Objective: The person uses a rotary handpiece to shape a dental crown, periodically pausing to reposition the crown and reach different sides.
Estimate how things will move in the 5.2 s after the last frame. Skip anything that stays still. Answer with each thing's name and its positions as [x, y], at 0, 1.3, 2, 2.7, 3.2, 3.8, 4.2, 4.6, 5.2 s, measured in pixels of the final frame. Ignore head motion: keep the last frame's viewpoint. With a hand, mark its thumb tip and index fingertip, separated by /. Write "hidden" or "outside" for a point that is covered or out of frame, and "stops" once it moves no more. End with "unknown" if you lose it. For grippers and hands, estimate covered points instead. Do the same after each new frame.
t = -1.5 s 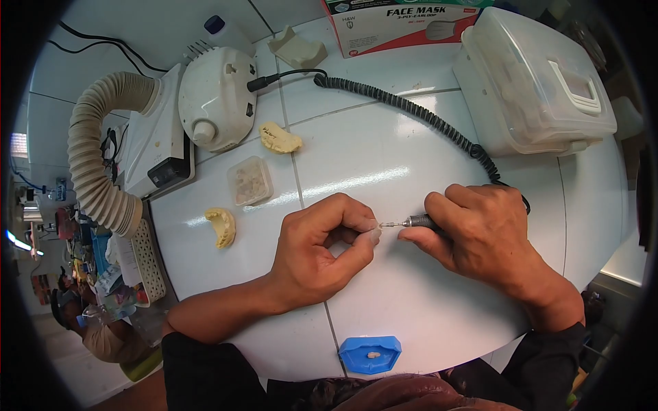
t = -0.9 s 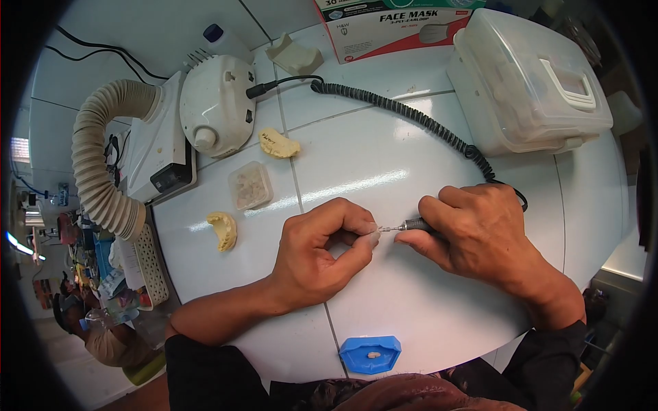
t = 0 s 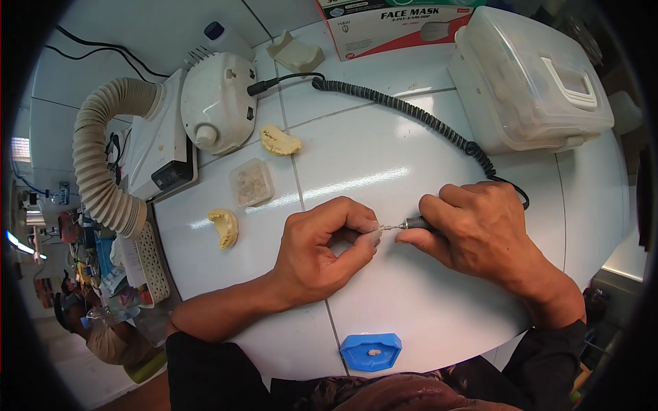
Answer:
gray corded rotary handpiece: [416, 223] [418, 222] [428, 205] [427, 196] [428, 197] stops
small white dental crown: [379, 228] [381, 228] [374, 212] [365, 202] [358, 195] [359, 204] [362, 205] [366, 210] [367, 212]
left hand: [373, 241]/[370, 231] [370, 237]/[371, 230] [364, 223]/[364, 215] [344, 226]/[359, 214] [353, 205]/[348, 193] [354, 213]/[351, 200] [356, 218]/[354, 205] [358, 221]/[370, 198] [365, 227]/[364, 209]
right hand: [404, 240]/[447, 223] [404, 238]/[448, 223] [406, 217]/[449, 211] [409, 209]/[447, 201] [406, 211]/[449, 202] stops

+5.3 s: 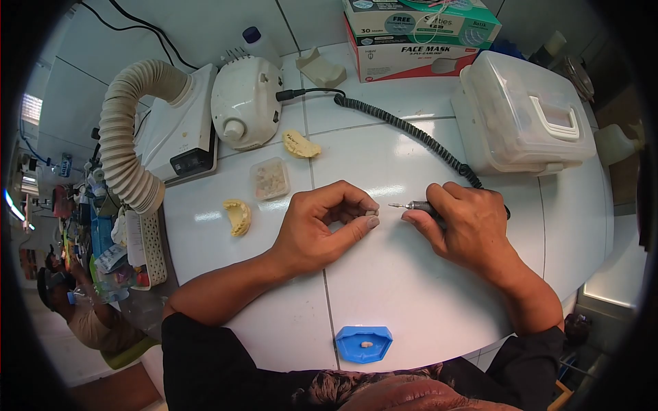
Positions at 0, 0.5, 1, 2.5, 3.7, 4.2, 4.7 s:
gray corded rotary handpiece: [426, 208] [425, 207] [425, 207] [438, 263] [423, 288] [419, 295] [417, 296]
small white dental crown: [373, 213] hidden hidden [377, 226] [390, 250] [391, 253] [397, 249]
left hand: [369, 225]/[369, 210] [372, 225]/[368, 221] [371, 223]/[371, 202] [368, 232]/[374, 218] [378, 253]/[381, 241] [380, 256]/[385, 247] [382, 263]/[393, 251]
right hand: [405, 218]/[441, 212] [405, 218]/[441, 212] [405, 217]/[441, 212] [401, 240]/[430, 224] [398, 257]/[401, 242] [402, 263]/[398, 242] [415, 258]/[411, 251]

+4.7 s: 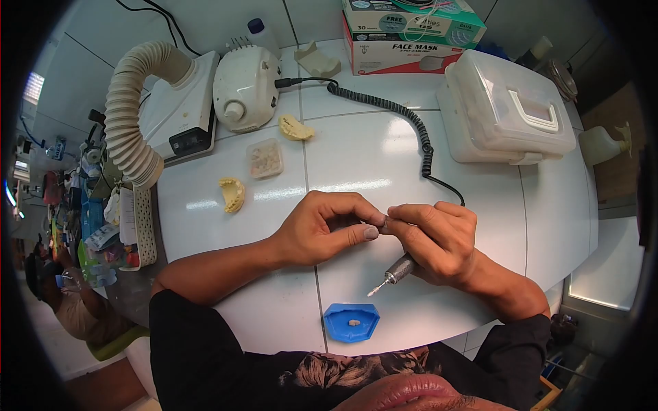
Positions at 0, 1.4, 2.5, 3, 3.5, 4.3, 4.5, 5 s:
gray corded rotary handpiece: [403, 267] [406, 259] [414, 251] [411, 253] [403, 254] [403, 258] [405, 255] [408, 252]
small white dental crown: [383, 223] hidden [391, 215] [391, 216] [393, 218] [381, 224] [379, 221] [388, 207]
left hand: [370, 237]/[380, 226] [369, 240]/[384, 220] [367, 243]/[388, 218] [367, 247]/[388, 221] [370, 249]/[391, 220] [366, 234]/[372, 223] [367, 231]/[372, 220] [359, 222]/[365, 216]
right hand: [401, 232]/[397, 224] [399, 229]/[396, 216] [398, 221]/[406, 212] [400, 225]/[400, 214] [403, 226]/[406, 218] [395, 225]/[395, 216] [394, 224]/[394, 214] [396, 223]/[389, 210]

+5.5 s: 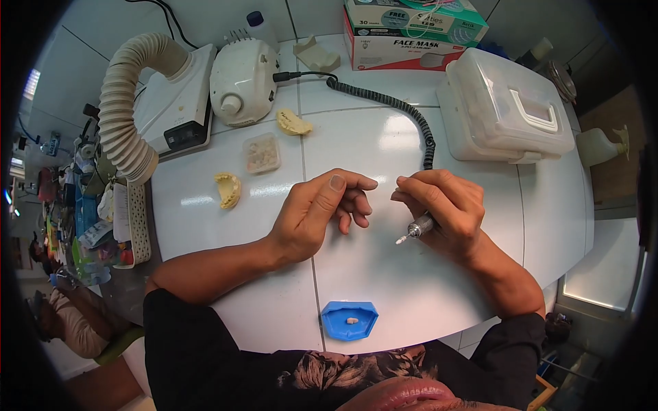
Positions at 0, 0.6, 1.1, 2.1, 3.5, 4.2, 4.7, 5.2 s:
gray corded rotary handpiece: [424, 224] [431, 226] [411, 256] [398, 191] [394, 201] stops
small white dental crown: [398, 189] [402, 185] [379, 220] [362, 192] [363, 200] stops
left hand: [349, 194]/[373, 193] [359, 216]/[370, 208] [368, 233]/[378, 214] [350, 201]/[354, 191] [353, 207]/[360, 195] [350, 203]/[354, 199] stops
right hand: [401, 195]/[404, 182] [405, 190]/[409, 183] [385, 227]/[392, 211] [394, 196]/[413, 196] [388, 207]/[411, 205] stops

